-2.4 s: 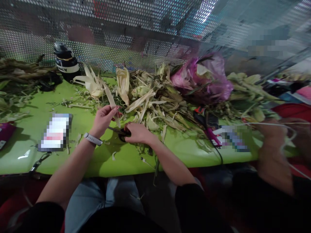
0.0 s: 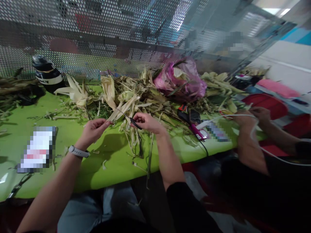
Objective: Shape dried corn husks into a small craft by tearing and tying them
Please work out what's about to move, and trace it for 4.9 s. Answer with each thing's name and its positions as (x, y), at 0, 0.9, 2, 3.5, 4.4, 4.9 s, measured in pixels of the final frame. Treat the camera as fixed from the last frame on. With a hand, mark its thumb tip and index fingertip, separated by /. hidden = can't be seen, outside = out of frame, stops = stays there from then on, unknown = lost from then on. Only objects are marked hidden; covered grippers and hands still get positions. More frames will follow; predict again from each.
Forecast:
black-handled scissors: (131, 120) (127, 121) (122, 120) (109, 139) stops
pale dried corn husk strip: (114, 115) (102, 113) (103, 114) (125, 127) (114, 121) (112, 119)
left hand: (112, 123)/(113, 125) (97, 114)/(93, 114) (99, 116)/(98, 114) (117, 133)/(121, 120) (112, 126)/(116, 119) (112, 124)/(107, 111)
right hand: (130, 127)/(133, 123) (124, 126)/(129, 124) (119, 125)/(125, 125) (129, 113)/(130, 115) (120, 129)/(116, 126) (117, 125)/(119, 126)

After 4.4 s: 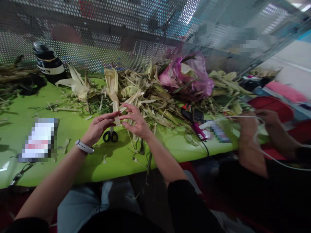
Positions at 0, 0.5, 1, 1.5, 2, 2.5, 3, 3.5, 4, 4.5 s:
pale dried corn husk strip: (117, 115) (114, 114) (115, 116) (115, 114) (111, 111) stops
left hand: (114, 120)/(118, 113) (114, 118)/(109, 105) (117, 120)/(114, 110) (118, 121)/(119, 118) (118, 121)/(118, 121) (118, 121)/(117, 121) (119, 121)/(117, 121) (120, 123)/(120, 119) stops
right hand: (122, 123)/(118, 120) (120, 120)/(121, 120) (119, 122)/(121, 119) (119, 125)/(117, 124) (120, 124)/(118, 124) (120, 125)/(120, 124) (120, 121)/(121, 122) (122, 119)/(123, 120) (122, 119)/(123, 120) (123, 118)/(124, 115)

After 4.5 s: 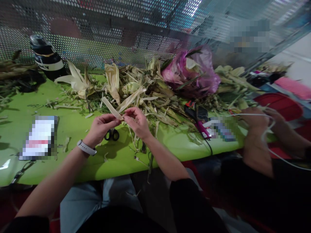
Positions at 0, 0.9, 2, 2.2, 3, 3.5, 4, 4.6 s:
right hand: (125, 116)/(125, 113) (120, 118)/(123, 120) (124, 124)/(123, 124) (124, 124)/(123, 124) (123, 119)/(123, 119) (122, 120)/(122, 120) (122, 117)/(123, 113) (121, 119)/(121, 112)

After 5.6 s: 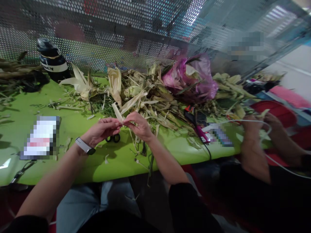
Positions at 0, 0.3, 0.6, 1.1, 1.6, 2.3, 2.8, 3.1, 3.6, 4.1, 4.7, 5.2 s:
left hand: (119, 125)/(119, 123) (120, 125)/(120, 123) (122, 124)/(122, 123) (124, 124)/(123, 123) (123, 124)/(122, 120) (119, 123)/(120, 120) (121, 122)/(121, 120) (121, 122)/(121, 121) (118, 121)/(118, 121) (120, 120)/(120, 122) (124, 123)/(125, 123) (124, 124)/(123, 122)
right hand: (124, 124)/(123, 123) (124, 123)/(124, 123) (124, 121)/(125, 121) (125, 121)/(126, 114) (125, 121)/(126, 111) (125, 123)/(122, 122) (125, 122)/(125, 121) (124, 123)/(124, 120) (124, 124)/(121, 122) (125, 122)/(123, 121) (125, 119)/(125, 118) (124, 120)/(126, 122)

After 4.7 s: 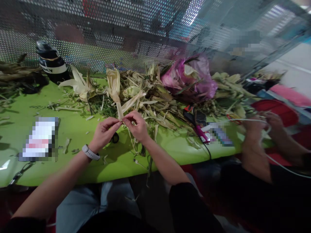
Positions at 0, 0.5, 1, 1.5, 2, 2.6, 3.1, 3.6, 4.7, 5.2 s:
left hand: (122, 124)/(123, 123) (122, 125)/(121, 122) (118, 122)/(117, 121) (119, 123)/(119, 122) (124, 125)/(123, 124) (119, 123)/(118, 121) (118, 122)/(119, 121) (122, 124)/(121, 124) (122, 124)/(121, 124) (120, 122)/(118, 123)
right hand: (123, 120)/(124, 119) (122, 121)/(125, 122) (122, 123)/(121, 122) (124, 121)/(124, 121) (125, 122)/(126, 112) (124, 124)/(120, 122) (123, 123)/(122, 122) (124, 122)/(126, 111) (123, 121)/(125, 116) (122, 123)/(120, 122)

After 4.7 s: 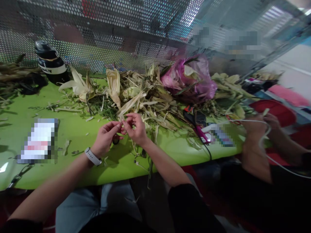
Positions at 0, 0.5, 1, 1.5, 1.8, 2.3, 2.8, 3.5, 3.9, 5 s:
pale dried corn husk strip: (121, 119) (120, 119) (120, 119) (121, 120) (119, 120) (122, 122) (120, 120) (120, 121) (121, 121) (99, 104)
left hand: (123, 126)/(122, 125) (120, 123)/(118, 124) (118, 123)/(119, 124) (118, 124)/(119, 124) (117, 123)/(117, 122) (122, 125)/(121, 124) (119, 122)/(119, 122) (121, 125)/(121, 121) (122, 125)/(121, 122) (102, 106)/(100, 107)
right hand: (123, 123)/(126, 117) (123, 125)/(120, 123) (123, 125)/(121, 123) (122, 124)/(121, 124) (122, 125)/(120, 124) (123, 122)/(125, 119) (121, 122)/(121, 125) (123, 120)/(123, 124) (122, 122)/(122, 126) (129, 116)/(129, 120)

